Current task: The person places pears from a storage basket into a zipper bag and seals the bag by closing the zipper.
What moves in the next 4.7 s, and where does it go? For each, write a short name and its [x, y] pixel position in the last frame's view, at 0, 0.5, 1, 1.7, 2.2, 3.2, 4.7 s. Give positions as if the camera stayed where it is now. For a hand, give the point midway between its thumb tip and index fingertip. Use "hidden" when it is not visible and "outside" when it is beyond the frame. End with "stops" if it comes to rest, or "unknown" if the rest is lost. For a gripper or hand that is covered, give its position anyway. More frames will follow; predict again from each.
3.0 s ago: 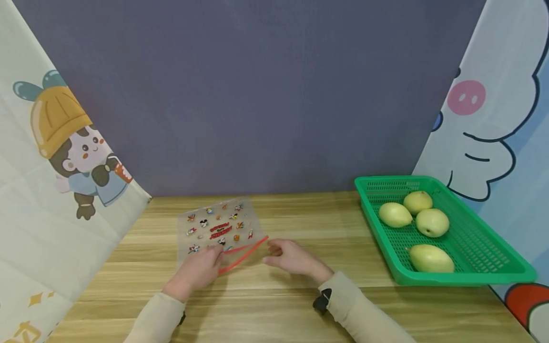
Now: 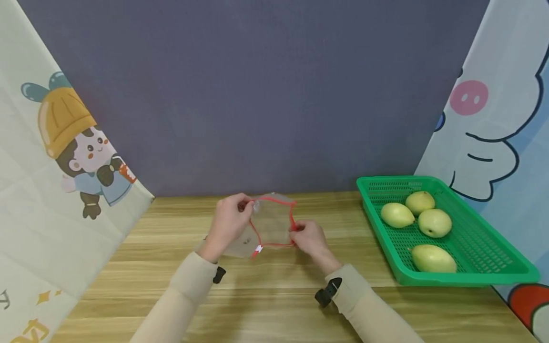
clear zipper bag with red seal: [257, 229] [259, 226] [260, 226] [268, 224] [269, 223] [277, 222] [278, 223]
left hand: [255, 205] [248, 196] [240, 199] [245, 207] [248, 205] [255, 205] [259, 206]
right hand: [292, 235] [303, 230] [313, 222] [314, 211] [313, 212] [343, 223] [410, 231]

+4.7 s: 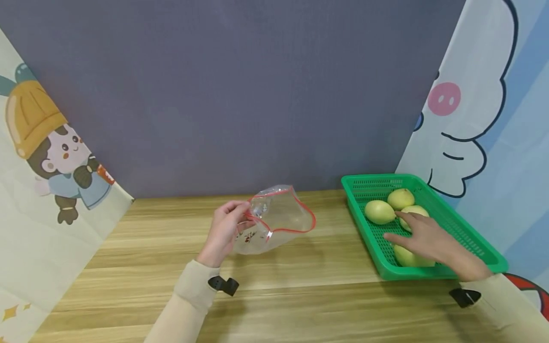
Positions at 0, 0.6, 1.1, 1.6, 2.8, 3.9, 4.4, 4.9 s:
yellow pear: [412, 255] [412, 255] [408, 252] hidden [402, 227] [376, 214] [362, 211] [342, 206]
right hand: [395, 226] [400, 237] [398, 248] unknown

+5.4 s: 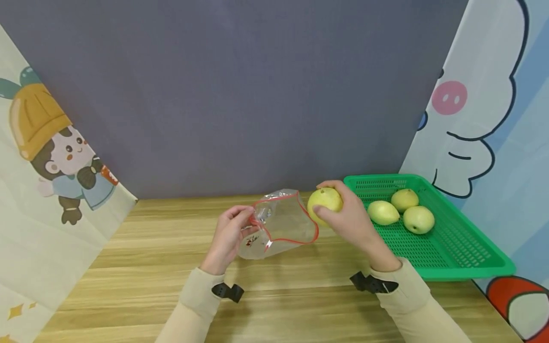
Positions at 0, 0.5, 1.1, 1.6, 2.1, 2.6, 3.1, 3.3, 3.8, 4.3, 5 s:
clear zipper bag with red seal: [274, 227] [274, 227] [269, 227] [268, 228] [266, 228] [264, 232] stops
yellow pear: [325, 206] [311, 208] [292, 220] [289, 222] [287, 222] [284, 242] [247, 246] stops
right hand: [320, 199] [306, 202] [284, 218] [281, 221] [279, 221] [283, 218] [292, 211] [296, 209] [307, 205] [314, 200] unknown

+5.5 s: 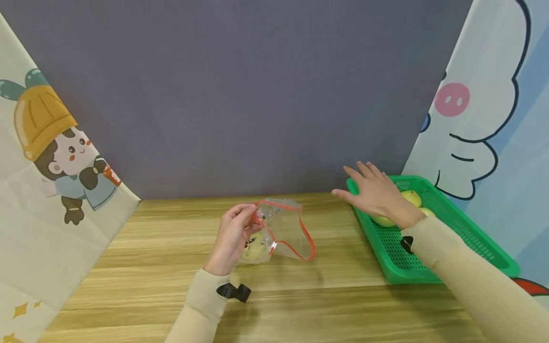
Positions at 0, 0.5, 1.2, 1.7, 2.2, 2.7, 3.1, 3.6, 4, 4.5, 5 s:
right hand: [344, 180] [353, 178] [366, 177] [371, 183] [374, 194] [376, 206] [382, 223] [382, 225] [380, 222] [379, 215] [380, 209]

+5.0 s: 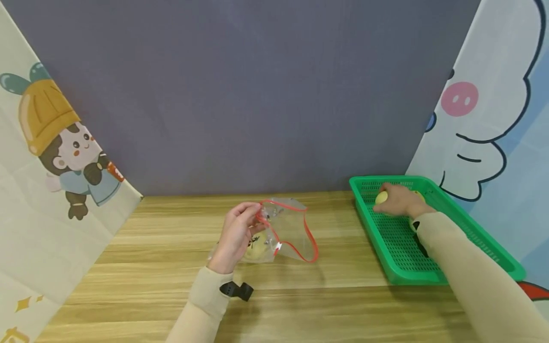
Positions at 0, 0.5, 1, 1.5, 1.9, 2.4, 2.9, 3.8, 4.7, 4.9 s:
clear zipper bag with red seal: [276, 232] [278, 233] [279, 232] [283, 231] [285, 227] [286, 225] [285, 224] stops
yellow pear: [387, 201] [388, 197] [384, 194] [376, 190] [368, 188] [359, 187] [353, 187] [335, 197] [315, 204] [313, 205]
right hand: [382, 202] [383, 196] [379, 192] [371, 187] [363, 186] [355, 185] [349, 185] [330, 195] [310, 202] [308, 203]

